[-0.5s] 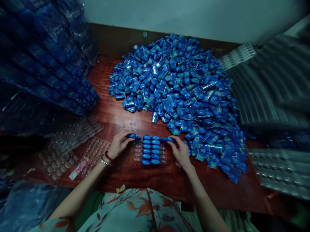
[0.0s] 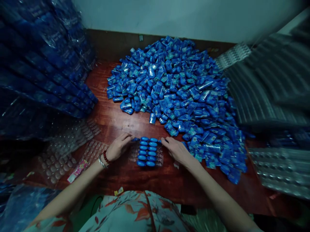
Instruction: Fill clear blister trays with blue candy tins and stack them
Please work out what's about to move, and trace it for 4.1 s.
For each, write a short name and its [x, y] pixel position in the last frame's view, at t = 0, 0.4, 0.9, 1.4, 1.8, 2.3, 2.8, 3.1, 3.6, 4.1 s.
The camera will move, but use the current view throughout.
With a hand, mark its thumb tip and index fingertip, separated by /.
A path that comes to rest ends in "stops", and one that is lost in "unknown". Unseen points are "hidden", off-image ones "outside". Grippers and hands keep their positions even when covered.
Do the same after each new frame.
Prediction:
blue candy tin: [153, 119] [153, 119] [153, 119] [153, 119] [153, 119] [153, 117] [144, 121] [139, 124] [126, 147] [133, 145]
blue candy tin: hidden hidden hidden hidden hidden [172, 128] [172, 145] [167, 147] [163, 152] hidden
left hand: [130, 141]/[137, 137] [130, 143]/[137, 140] [134, 139]/[139, 139] [134, 140]/[138, 139] [145, 128]/[146, 127] [152, 124]/[153, 114] [143, 124]/[144, 117] [140, 125]/[142, 119] [124, 148]/[124, 143] [130, 148]/[135, 142]
right hand: [168, 144]/[159, 141] [166, 145]/[158, 142] [164, 145]/[157, 142] [164, 144]/[156, 141] [162, 144]/[159, 143] [171, 133]/[172, 127] [173, 147]/[173, 140] [172, 151]/[168, 146] [165, 155]/[163, 151] [163, 150]/[157, 148]

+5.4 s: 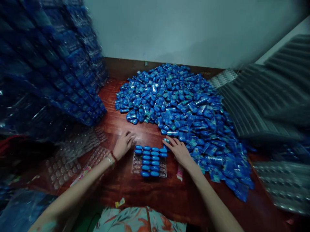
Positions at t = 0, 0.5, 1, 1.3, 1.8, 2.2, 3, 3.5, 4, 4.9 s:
blue candy tin: hidden [130, 120] [124, 161] [135, 161] [138, 161] [139, 155] stops
blue candy tin: [167, 141] [182, 160] [164, 163] [161, 163] [161, 162] [162, 161] stops
blue candy tin: hidden hidden [128, 120] [128, 120] [128, 120] [128, 120] [125, 130] [135, 161] [134, 161] [136, 155]
blue candy tin: hidden hidden [186, 160] [186, 160] [186, 160] [186, 160] [180, 168] [169, 169] [163, 168] [161, 160]
left hand: [133, 138]/[136, 134] [133, 123]/[133, 121] [122, 161]/[122, 157] [135, 162]/[139, 159] [134, 166]/[138, 164] [138, 158]/[140, 154] [126, 132]/[122, 129] [129, 164]/[134, 159] [129, 165]/[137, 162] [131, 157]/[133, 147]
right hand: [175, 149]/[163, 142] [181, 161]/[182, 155] [167, 164]/[163, 158] [167, 163]/[161, 158] [166, 164]/[161, 158] [163, 165]/[160, 158] [181, 171]/[182, 166] [172, 172]/[170, 165] [167, 172]/[158, 166] [184, 158]/[190, 149]

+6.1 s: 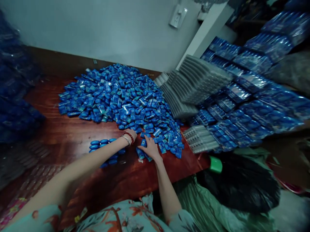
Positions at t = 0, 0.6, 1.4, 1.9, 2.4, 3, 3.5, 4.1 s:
blue candy tin: hidden [121, 140] [93, 163] stops
blue candy tin: [144, 140] [152, 144] [121, 157] stops
blue candy tin: hidden [147, 158] [147, 158] [147, 158] [149, 160] [112, 184] [88, 167] hidden
blue candy tin: hidden hidden [155, 155] [155, 155] [155, 155] [137, 166] [122, 161] [123, 159]
right hand: [139, 146]/[143, 135] [149, 142]/[150, 139] [125, 159]/[119, 161] [122, 162]/[118, 155] [162, 154]/[160, 152] [140, 167]/[140, 162] [128, 162]/[121, 163] [125, 161]/[123, 160]

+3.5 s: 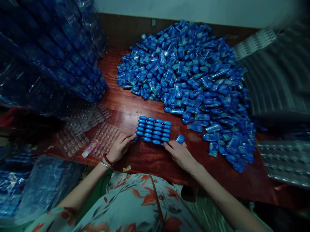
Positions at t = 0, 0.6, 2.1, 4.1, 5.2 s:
clear blister tray of blue tins: [153, 131] [153, 131] [71, 5] hidden hidden
stack of filled trays: [70, 64] [70, 64] [70, 64] hidden [31, 27]
right hand: [171, 148]/[163, 145] [169, 146]/[165, 144] outside [100, 90]/[104, 84] [116, 83]/[116, 83]

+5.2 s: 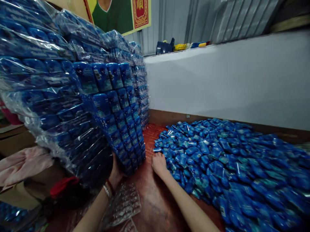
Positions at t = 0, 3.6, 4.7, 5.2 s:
clear blister tray of blue tins: [104, 75] [149, 74] stops
stack of filled trays: [119, 122] [153, 101] stops
left hand: [114, 153]/[126, 152] [159, 137]/[153, 129] [160, 140]/[155, 131] [160, 140]/[155, 131]

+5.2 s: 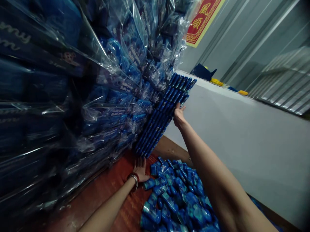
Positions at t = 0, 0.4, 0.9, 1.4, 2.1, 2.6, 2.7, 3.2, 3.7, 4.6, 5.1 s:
left hand: [149, 177]/[144, 157] [148, 168]/[144, 155] [139, 214]/[139, 196] unknown

